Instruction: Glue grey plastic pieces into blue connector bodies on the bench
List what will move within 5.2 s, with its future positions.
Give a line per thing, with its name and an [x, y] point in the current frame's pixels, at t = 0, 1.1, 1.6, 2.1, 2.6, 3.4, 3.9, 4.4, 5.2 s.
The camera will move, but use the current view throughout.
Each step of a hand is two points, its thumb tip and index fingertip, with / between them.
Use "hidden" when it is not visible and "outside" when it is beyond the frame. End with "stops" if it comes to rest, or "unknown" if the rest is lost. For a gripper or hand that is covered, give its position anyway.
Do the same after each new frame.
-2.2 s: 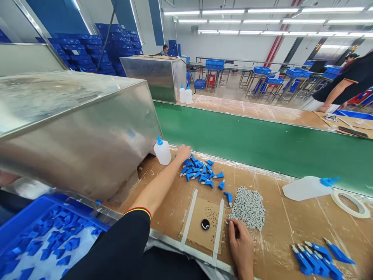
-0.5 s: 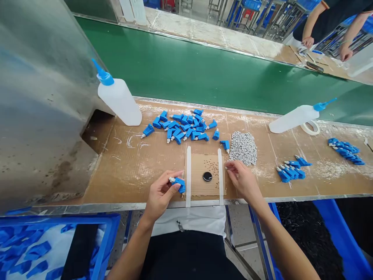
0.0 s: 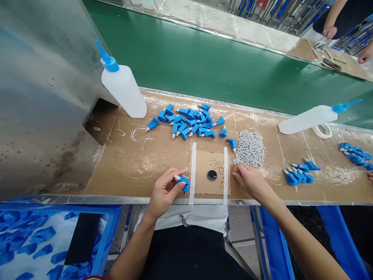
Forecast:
blue connector body: [184, 183] [182, 183] [179, 183] [178, 184] [178, 184] [176, 189] [182, 191] [189, 187] [298, 177]
small grey plastic piece: hidden [228, 173] [220, 174] [222, 173] [226, 173] [186, 187] hidden hidden hidden
left hand: [185, 181]/[189, 172] [186, 182]/[190, 174] [185, 183]/[190, 175] [184, 183]/[189, 173] [184, 184]/[187, 173] [187, 193]/[186, 186] [190, 195]/[191, 191] [192, 193]/[192, 176] [227, 129]/[226, 128]
right hand: [233, 170]/[236, 177] [227, 173]/[228, 178] [222, 173]/[222, 177] [223, 172]/[223, 176] [226, 173]/[225, 178] [189, 186]/[187, 190] [191, 187]/[190, 195] [193, 189]/[188, 186] [287, 174]/[287, 172]

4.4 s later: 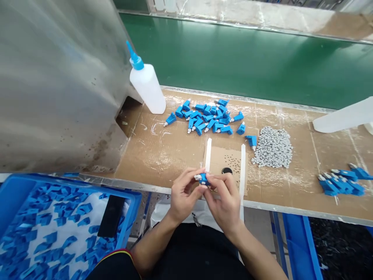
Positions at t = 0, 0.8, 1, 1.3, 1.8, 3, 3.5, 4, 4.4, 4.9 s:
blue connector body: [203, 179] [340, 185] [345, 186] hidden hidden hidden hidden hidden hidden hidden
blue connector body: [241, 128] [236, 132] [234, 133] [232, 135] [199, 173] [195, 172] stops
left hand: [206, 186]/[207, 170] [246, 125]/[245, 124] [241, 127]/[242, 129] [234, 134]/[238, 133] [201, 170]/[202, 168] [198, 170]/[198, 167] stops
right hand: [207, 183]/[203, 179] [324, 181]/[324, 178] [279, 173]/[273, 172] [262, 166]/[259, 169] [253, 174]/[253, 180] [237, 167]/[240, 173] [237, 169]/[238, 176] [237, 169]/[239, 177] [237, 168]/[239, 175] [238, 166]/[241, 173]

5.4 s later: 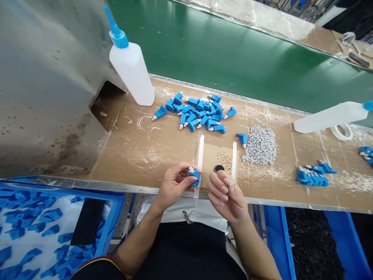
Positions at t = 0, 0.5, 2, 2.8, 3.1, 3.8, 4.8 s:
blue connector body: [195, 177] [194, 177] [193, 176] [196, 178] [196, 180] [195, 180] [276, 179]
small grey plastic piece: [231, 184] [221, 177] [225, 173] [228, 173] [200, 180] hidden hidden
left hand: [198, 176]/[197, 171] [197, 177]/[195, 171] [196, 176]/[196, 169] [198, 181]/[198, 174] [198, 182]/[196, 175] [200, 183]/[200, 178] [229, 152]/[230, 144]
right hand: [231, 185]/[228, 188] [219, 175]/[218, 182] [227, 173]/[225, 178] [229, 173]/[227, 178] [202, 179]/[201, 185] [202, 178]/[200, 184] [273, 179]/[270, 176]

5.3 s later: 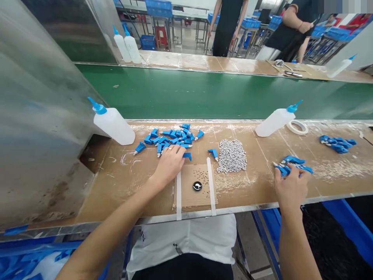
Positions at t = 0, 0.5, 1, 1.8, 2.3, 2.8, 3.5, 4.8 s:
blue connector body: [187, 156] [173, 193] [169, 195] [168, 197] [168, 198] [168, 199] [170, 197] [175, 202]
small grey plastic piece: hidden hidden [225, 176] [210, 185] [199, 188] [200, 189] [202, 188] [175, 202]
left hand: [182, 157]/[185, 157] [170, 187]/[171, 188] [165, 189]/[166, 189] [166, 192]/[170, 192] [166, 194]/[170, 193] [166, 194]/[171, 193] [168, 196]/[171, 192] [173, 201]/[180, 202]
right hand: [271, 167]/[275, 164] [224, 171]/[225, 175] [226, 175]/[227, 178] [210, 185]/[211, 191] [199, 186]/[201, 192] [200, 187]/[202, 192] [202, 187]/[202, 192] [178, 200]/[176, 206]

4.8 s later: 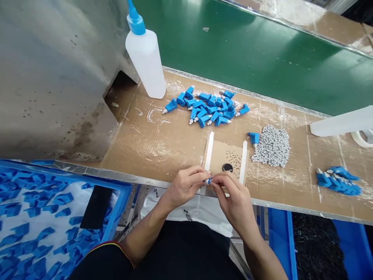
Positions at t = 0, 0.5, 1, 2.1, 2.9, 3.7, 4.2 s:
blue connector body: [208, 181] [221, 179] [298, 179] hidden hidden hidden hidden
blue connector body: [254, 138] [254, 138] [254, 138] [204, 171] stops
left hand: [207, 180]/[214, 183] [226, 185]/[225, 170] [264, 159]/[271, 158] [209, 173]/[207, 173] [207, 175]/[207, 174] stops
right hand: [214, 181]/[211, 187] [223, 182]/[219, 177] [295, 180]/[292, 175] [273, 170]/[265, 172] [271, 171]/[272, 176] [253, 176]/[251, 177] [254, 175]/[254, 180]

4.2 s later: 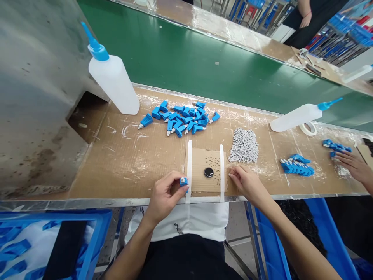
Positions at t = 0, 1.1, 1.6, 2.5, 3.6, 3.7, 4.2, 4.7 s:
small grey plastic piece: [229, 174] [213, 175] [212, 175] [217, 177] [218, 175] [209, 182] [187, 184] hidden
left hand: [188, 184]/[187, 184] [187, 184]/[187, 184] [187, 185]/[186, 184] [188, 185]/[186, 184] [188, 188]/[188, 182] [188, 189]/[189, 182] [189, 189]/[188, 182] [191, 191]/[192, 183]
right hand: [232, 173]/[232, 178] [215, 174]/[214, 179] [213, 174]/[214, 179] [216, 176]/[217, 180] [219, 175]/[218, 180] [212, 181]/[211, 185] [190, 184]/[188, 188] [191, 186]/[186, 189]

